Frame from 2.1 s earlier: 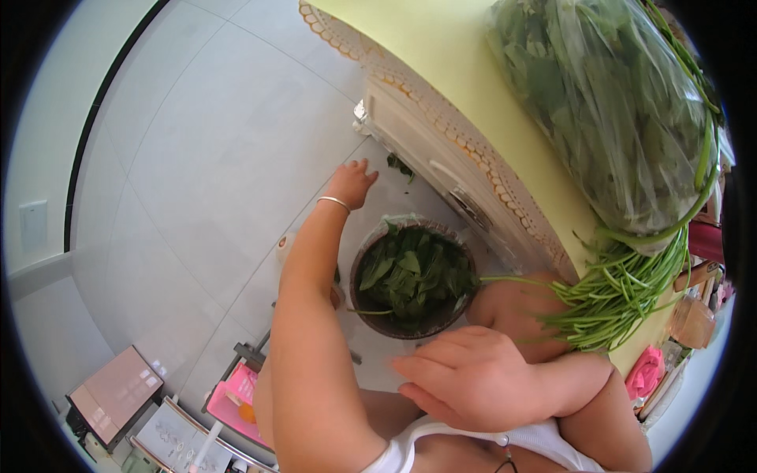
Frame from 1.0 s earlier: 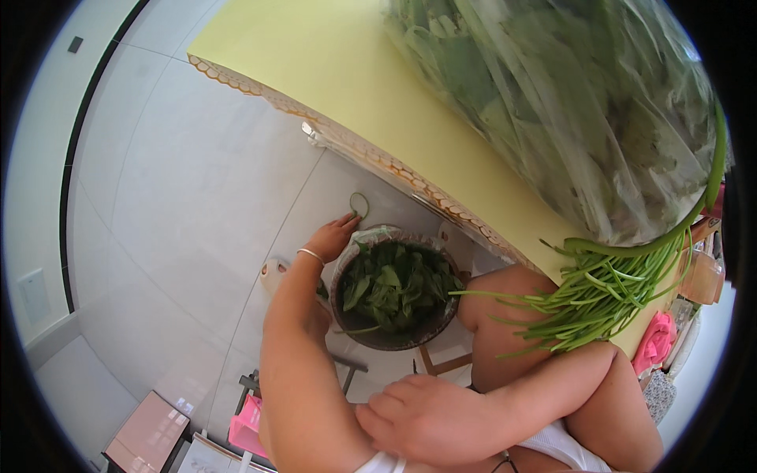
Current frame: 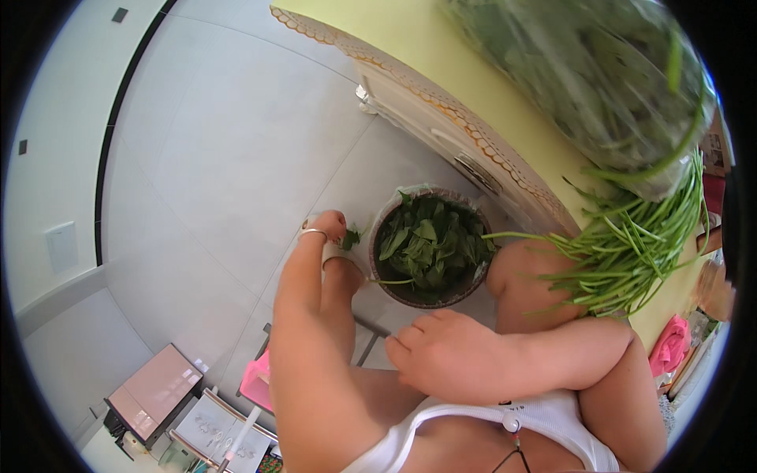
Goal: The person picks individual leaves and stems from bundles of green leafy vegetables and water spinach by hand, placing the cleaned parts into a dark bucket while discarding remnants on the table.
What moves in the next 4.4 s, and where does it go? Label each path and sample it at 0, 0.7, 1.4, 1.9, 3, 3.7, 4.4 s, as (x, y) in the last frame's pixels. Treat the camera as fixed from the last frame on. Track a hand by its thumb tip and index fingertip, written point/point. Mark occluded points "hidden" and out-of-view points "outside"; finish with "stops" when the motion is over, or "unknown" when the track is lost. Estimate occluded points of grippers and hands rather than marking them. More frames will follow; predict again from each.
thin water spinach sprig: (339, 229) (400, 318) (425, 215) (321, 291) (447, 338) hidden hidden
loose green leaf: (350, 239) outside hidden hidden hidden hidden hidden
clear plastic bag of greens: (591, 77) (591, 77) (591, 77) (591, 77) (591, 77) (591, 77) (573, 50)
left hand: (340, 233)/(343, 229) (375, 336)/(359, 327) (425, 291)/(425, 266) (296, 264)/(306, 250) (443, 318)/(434, 300) unknown
right hand: (420, 371)/(412, 354) (406, 261)/(384, 277) (430, 231)/(421, 246) (406, 282)/(395, 289) (404, 291)/(401, 279) (381, 293)/(373, 282) (393, 303)/(388, 288)

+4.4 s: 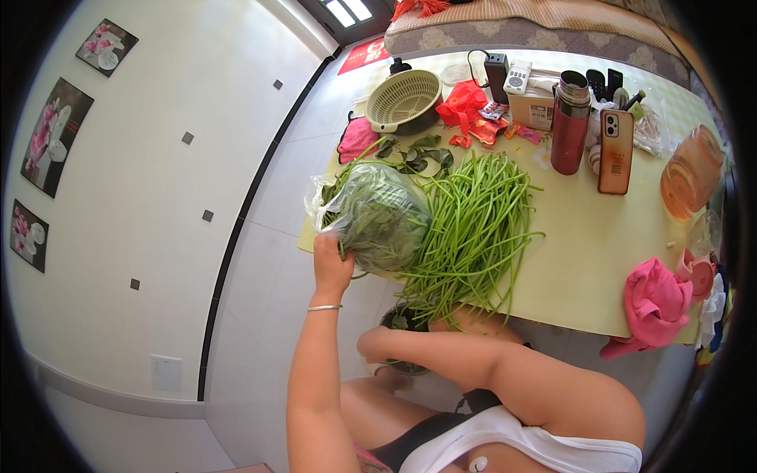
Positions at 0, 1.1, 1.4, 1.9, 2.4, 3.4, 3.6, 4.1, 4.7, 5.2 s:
clear plastic bag of greens: (373, 218) (340, 218) stops
forked water spinach sprig: (426, 156) (417, 152) (416, 152) (428, 131) (419, 203) (336, 340) (335, 338) (343, 335) (348, 333) (340, 343)
left hand: (348, 252)/(342, 233) (325, 306)/(312, 295) (361, 310)/(363, 306) (372, 290)/(371, 282) (410, 249)/(421, 240) (336, 345)/(345, 340) (335, 344)/(342, 340) (342, 338)/(348, 333) (346, 335)/(351, 332) (329, 344)/(334, 337)
right hand: (375, 359)/(375, 355) (413, 159)/(412, 156) (417, 157)/(425, 149) (426, 114)/(422, 117) (421, 186)/(418, 187) (375, 357)/(355, 362) (372, 338)/(363, 338) (361, 352)/(360, 345) (368, 335)/(371, 337) (383, 328)/(388, 322)

